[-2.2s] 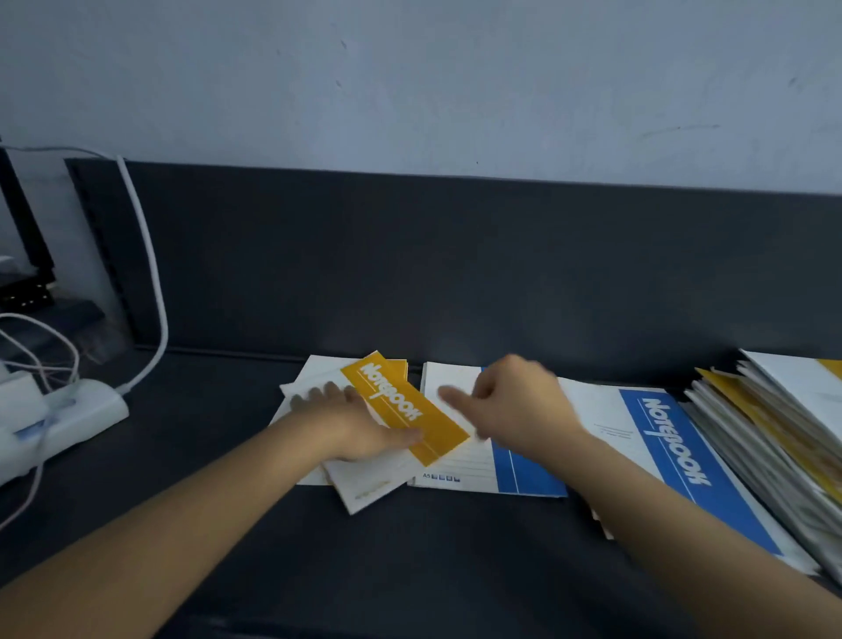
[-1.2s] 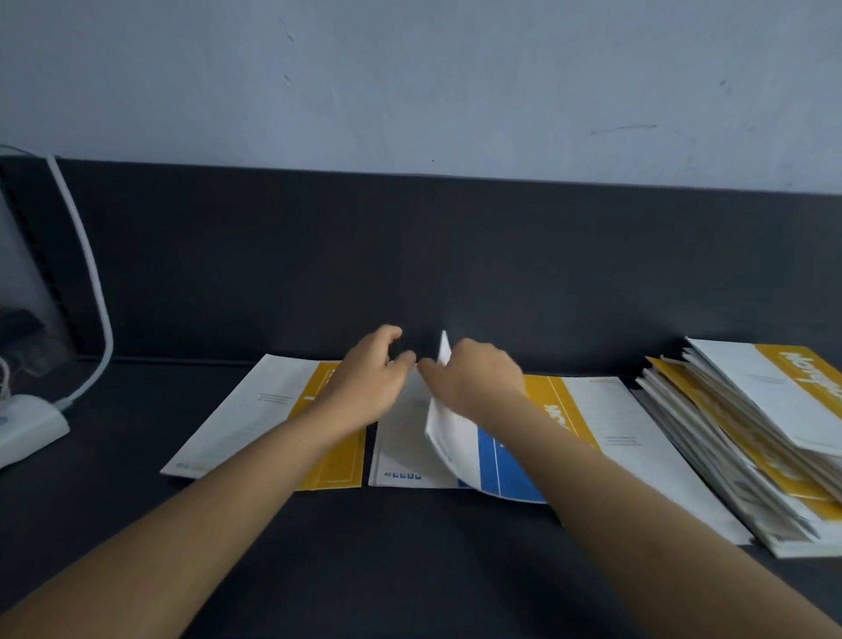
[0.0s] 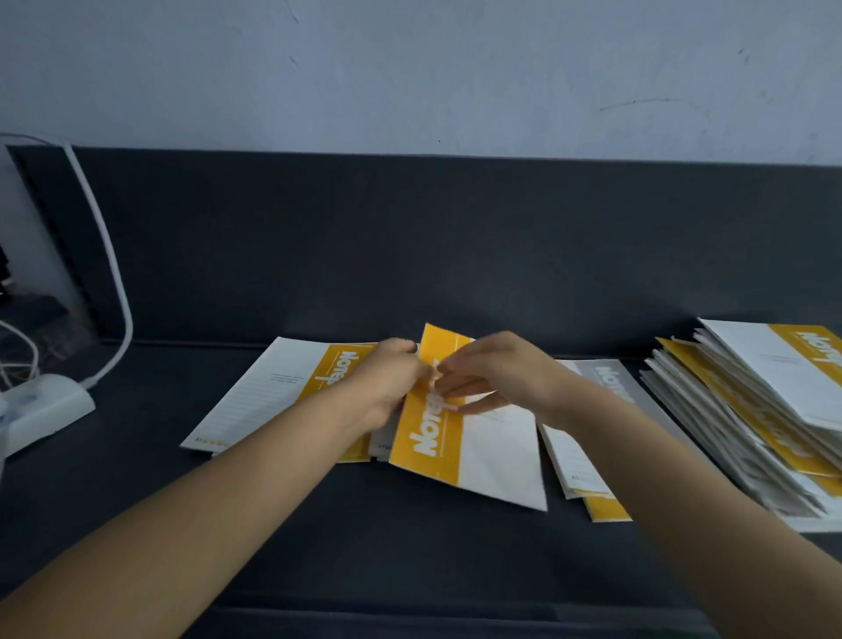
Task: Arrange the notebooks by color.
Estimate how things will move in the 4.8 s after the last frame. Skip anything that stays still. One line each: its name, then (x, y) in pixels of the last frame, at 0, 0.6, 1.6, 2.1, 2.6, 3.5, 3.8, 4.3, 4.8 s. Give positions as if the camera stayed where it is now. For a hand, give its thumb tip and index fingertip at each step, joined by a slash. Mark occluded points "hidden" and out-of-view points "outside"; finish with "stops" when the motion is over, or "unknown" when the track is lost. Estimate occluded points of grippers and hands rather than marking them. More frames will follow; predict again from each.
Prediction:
blue notebook: (444, 401) (444, 402) (444, 402) (427, 403) (446, 407) (380, 398) (371, 411) stops
yellow notebook: (468, 428) (258, 393) (290, 409) (195, 410) stops
gray notebook: (603, 415) (603, 415) (603, 418) (623, 420) (626, 417) (626, 425) (618, 419) (465, 406) (500, 411)
yellow notebook: hidden hidden hidden hidden hidden hidden hidden (629, 445) (655, 445)
left hand: (441, 371)/(449, 363) (259, 348)/(278, 327) (381, 381)/(361, 332) (417, 427)/(408, 370) (509, 400)/(496, 359) (451, 412)/(452, 372) (476, 342)/(475, 354) (418, 376)/(423, 367) (458, 372)/(439, 368)
right hand: (446, 364)/(439, 377) (523, 417)/(567, 403) (535, 389)/(545, 387) (545, 389)/(556, 384) (545, 387)/(560, 389) (561, 396)/(570, 403) (556, 360)/(563, 375) (560, 396)/(610, 411) (574, 384)/(610, 407)

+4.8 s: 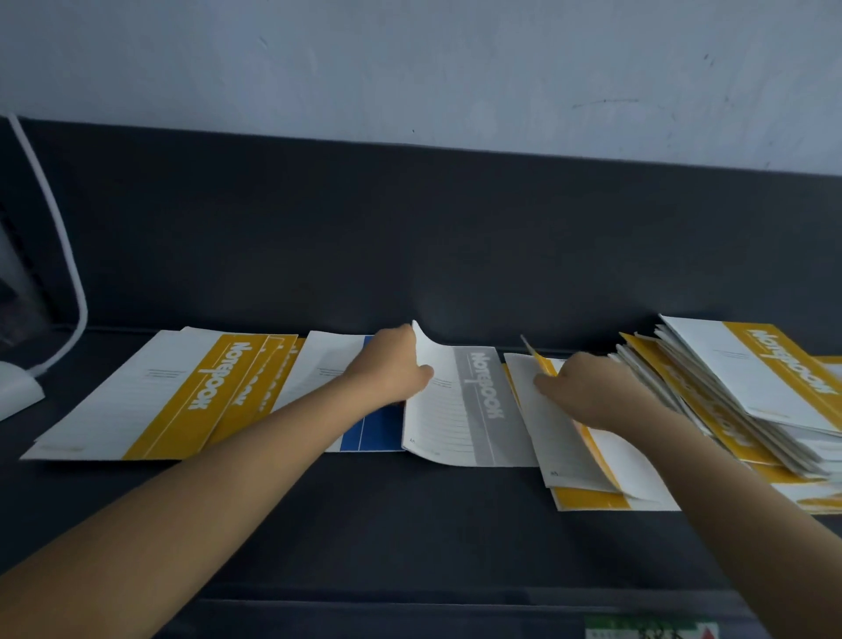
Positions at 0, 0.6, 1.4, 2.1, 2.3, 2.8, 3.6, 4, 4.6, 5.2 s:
gray notebook: (467, 402) (449, 413) (449, 413) (449, 413) (449, 413) (449, 413) (449, 413) hidden hidden hidden
yellow notebook: (612, 435) (406, 321) (200, 356) (213, 381) (216, 381) (202, 374) stops
gray notebook: (555, 441) (555, 441) (555, 441) (555, 441) (555, 441) (580, 442) (432, 389) (453, 400) (459, 412) (459, 412)
yellow notebook: hidden hidden hidden hidden hidden hidden (610, 445) (617, 443) (417, 354) (475, 372)
left hand: (428, 364)/(409, 360) (369, 329)/(376, 294) (170, 359)/(177, 327) (225, 391)/(175, 362) (244, 391)/(193, 357) (436, 360)/(399, 358) (403, 356)/(403, 343) (442, 357)/(409, 316) (377, 330)/(382, 334) (335, 364)/(344, 354)
right hand: (540, 376)/(572, 398) (462, 323)/(445, 295) (277, 359)/(256, 350) (387, 358)/(385, 347) (470, 371)/(480, 347) (502, 420)/(553, 417) (521, 416)/(554, 394) (541, 400)/(584, 405) (484, 366)/(467, 342) (496, 363)/(497, 342)

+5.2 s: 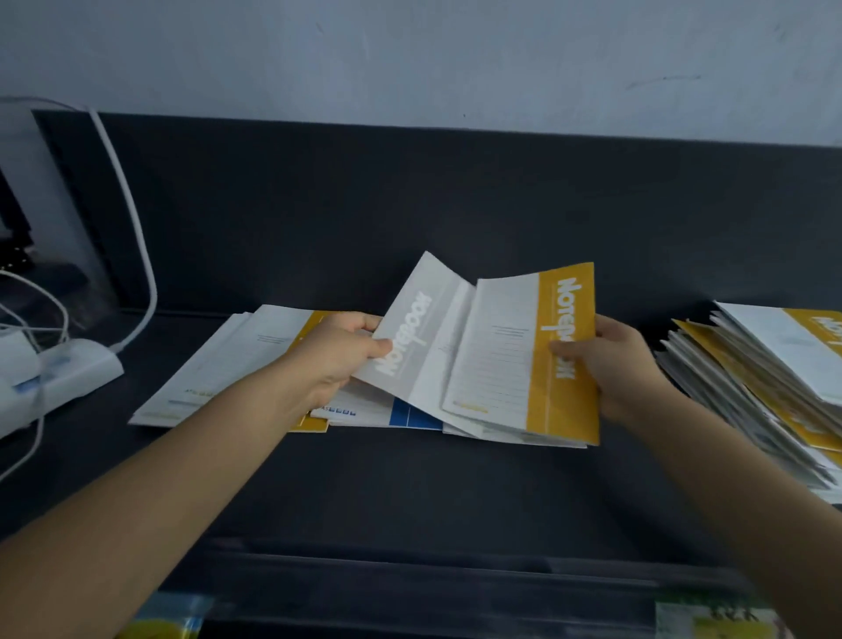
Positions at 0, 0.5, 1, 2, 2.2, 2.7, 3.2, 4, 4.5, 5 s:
yellow notebook: (526, 356) (615, 336) (617, 337) (318, 331) (268, 365) (293, 365) hidden hidden hidden hidden
gray notebook: (424, 340) (401, 294) (525, 392) (604, 386) stops
stack of yellow notebooks: hidden hidden hidden hidden hidden (277, 379) (260, 339) (375, 310) (308, 380) (304, 376)
stack of blue notebooks: hidden hidden hidden hidden hidden (428, 368) (447, 374) (488, 377) (472, 380) (478, 377)
left hand: (391, 346)/(399, 335) (338, 277)/(364, 270) (522, 329)/(543, 305) (304, 319)/(289, 303) (272, 358)/(248, 338) (292, 371)/(268, 363) (247, 335)/(261, 326) (363, 289)/(349, 269) (318, 352)/(273, 340) (474, 354)/(444, 339)
right hand: (550, 347)/(550, 326) (630, 331)/(625, 332) (642, 334)/(629, 329) (331, 337)/(357, 302) (306, 356)/(317, 349) (376, 369)/(391, 342) (390, 379)/(403, 358) (392, 298)/(411, 295) (485, 363)/(499, 365) (489, 355)/(485, 364)

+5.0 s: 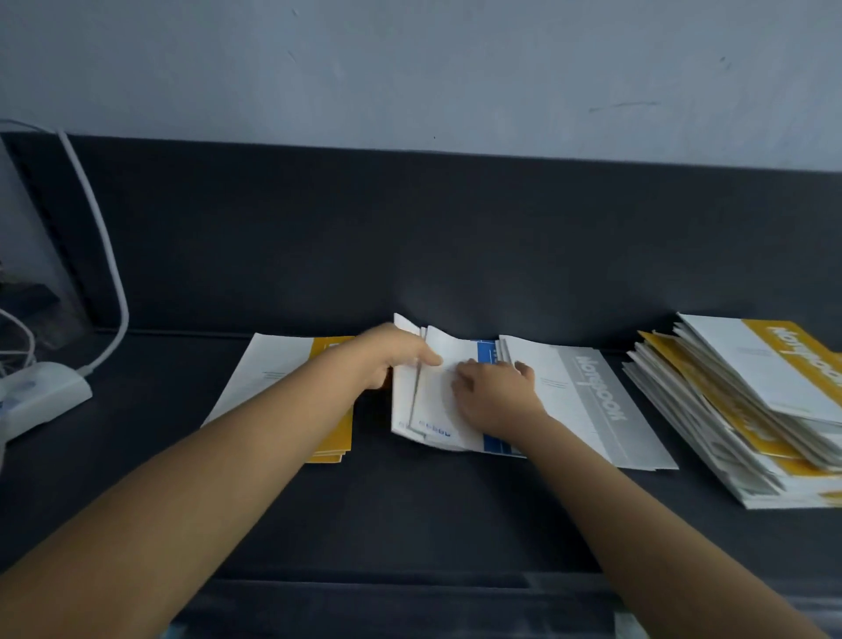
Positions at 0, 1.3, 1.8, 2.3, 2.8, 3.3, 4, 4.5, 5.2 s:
stack of blue notebooks: (450, 393) (433, 397) (440, 393) stops
stack of gray notebooks: hidden (574, 403) (574, 389) (616, 334) (579, 386) (579, 400) stops
yellow notebook: (766, 365) (766, 365) (766, 365) (766, 365) (766, 365) (766, 365) (758, 354) (549, 343) (284, 391)
left hand: (446, 369)/(419, 354) (425, 358)/(389, 311) (575, 384)/(575, 377) (592, 322)/(569, 292) (560, 362)/(522, 309) (673, 366)/(646, 361) (743, 345)/(717, 327) (535, 351)/(512, 324) (274, 405)/(260, 363)
right hand: (461, 369)/(459, 378) (559, 380)/(585, 379) (568, 366)/(580, 354) (646, 302)/(649, 307) (597, 347)/(625, 306) (725, 297)/(731, 288) (798, 354)/(796, 339) (567, 357)/(572, 326) (322, 365)/(329, 341)

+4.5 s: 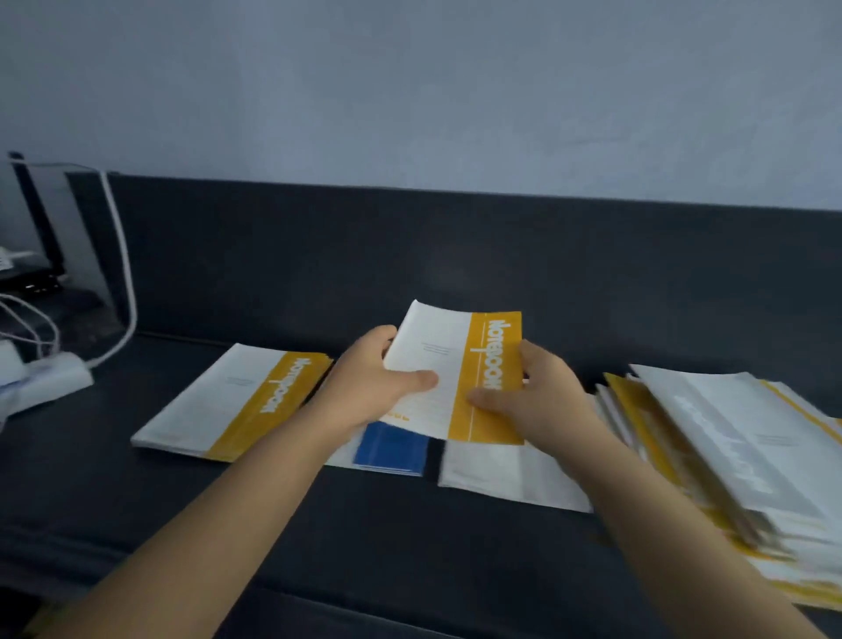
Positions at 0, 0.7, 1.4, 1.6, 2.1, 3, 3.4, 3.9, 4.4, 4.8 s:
yellow notebook: (457, 373) (224, 394) (251, 396) (251, 396) (251, 396) (251, 396) (251, 396) (251, 396) (251, 396) hidden
gray notebook: (750, 441) (750, 441) (750, 441) (654, 422) (526, 386) (506, 437) (502, 429) stops
yellow notebook: hidden hidden hidden hidden (735, 447) (735, 447) (742, 451) (659, 412) (324, 359) (240, 390)
left hand: (438, 379)/(425, 351) (220, 407)/(225, 369) (667, 414)/(628, 408) (694, 411)/(650, 380) (527, 363)/(548, 312) (521, 444)/(512, 386) (589, 376)/(570, 365) (621, 392)/(611, 376) (318, 361)/(314, 331) (228, 392)/(222, 363)
right hand: (467, 388)/(485, 358) (256, 374)/(272, 354) (781, 433)/(774, 444) (757, 428)/(742, 451) (646, 324)/(674, 288) (636, 392)/(651, 391) (745, 449)/outside (694, 425)/(736, 433) (348, 376)/(354, 373) (274, 391)/(307, 397)

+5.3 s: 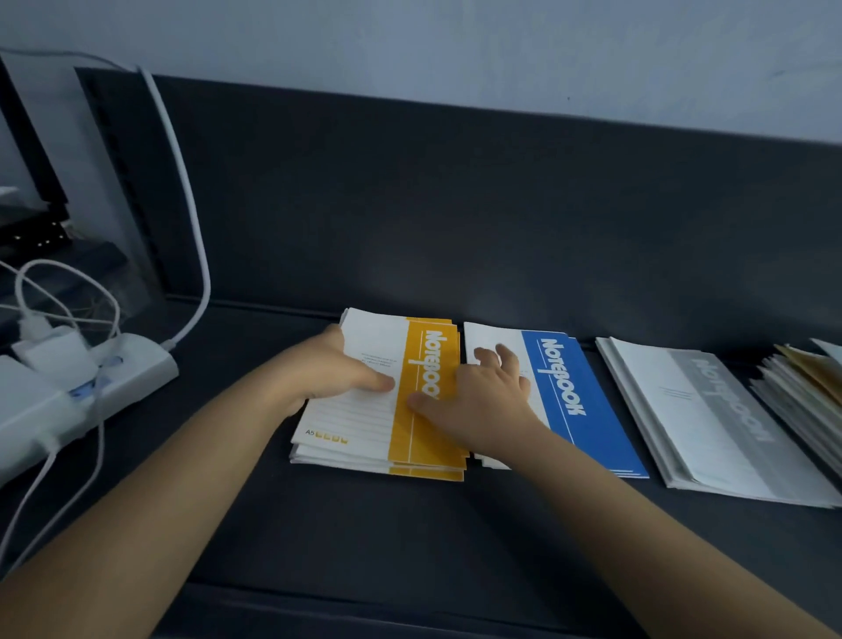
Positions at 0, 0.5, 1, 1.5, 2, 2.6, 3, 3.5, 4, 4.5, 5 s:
gray notebook: outside outside outside outside (804, 387) (791, 369) (790, 423) (729, 423) (749, 424) stops
yellow notebook: hidden hidden hidden outside outside outside outside outside outside (823, 370) (564, 339)
left hand: (395, 388)/(383, 357) (469, 337)/(395, 264) outside/(803, 331) outside (705, 372)/(731, 351) (703, 314)/(750, 292) (791, 321)/(805, 316) (700, 422)/(648, 361) outside outside (579, 358)/(560, 308)
right hand: (409, 387)/(447, 391) (511, 356)/(553, 305) outside outside outside/(809, 333) outside (829, 393)/(803, 385) outside outside outside (651, 373)/(645, 337)

